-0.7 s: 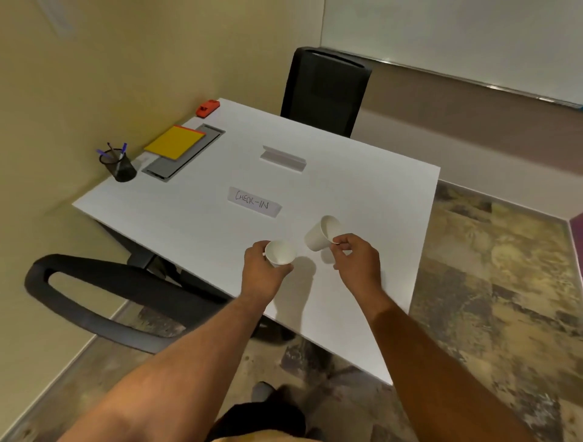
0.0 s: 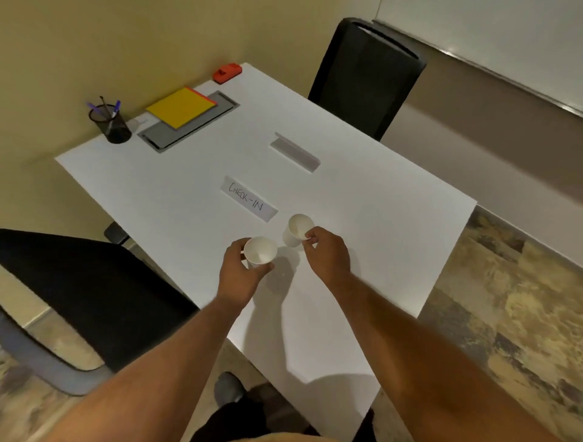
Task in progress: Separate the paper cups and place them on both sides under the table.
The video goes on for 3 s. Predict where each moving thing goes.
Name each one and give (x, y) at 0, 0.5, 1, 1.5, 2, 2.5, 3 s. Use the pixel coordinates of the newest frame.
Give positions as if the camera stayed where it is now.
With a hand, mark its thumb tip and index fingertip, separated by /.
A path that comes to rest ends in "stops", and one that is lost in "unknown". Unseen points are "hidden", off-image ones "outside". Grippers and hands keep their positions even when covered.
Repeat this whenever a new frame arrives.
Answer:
white paper cup: (260, 252) (282, 256) (294, 255) (335, 260) (373, 221) (367, 163) (350, 164)
left hand: (272, 266)/(254, 244) (299, 260)/(271, 250) (310, 259)/(283, 250) (352, 265)/(325, 254) (380, 230)/(360, 217) (366, 185)/(348, 175) (356, 188)/(343, 182)
right hand: (308, 241)/(308, 237) (310, 225)/(306, 223) (328, 227)/(314, 224) (361, 243)/(351, 232) (387, 221)/(382, 219) (378, 164)/(374, 165) (362, 165)/(357, 166)

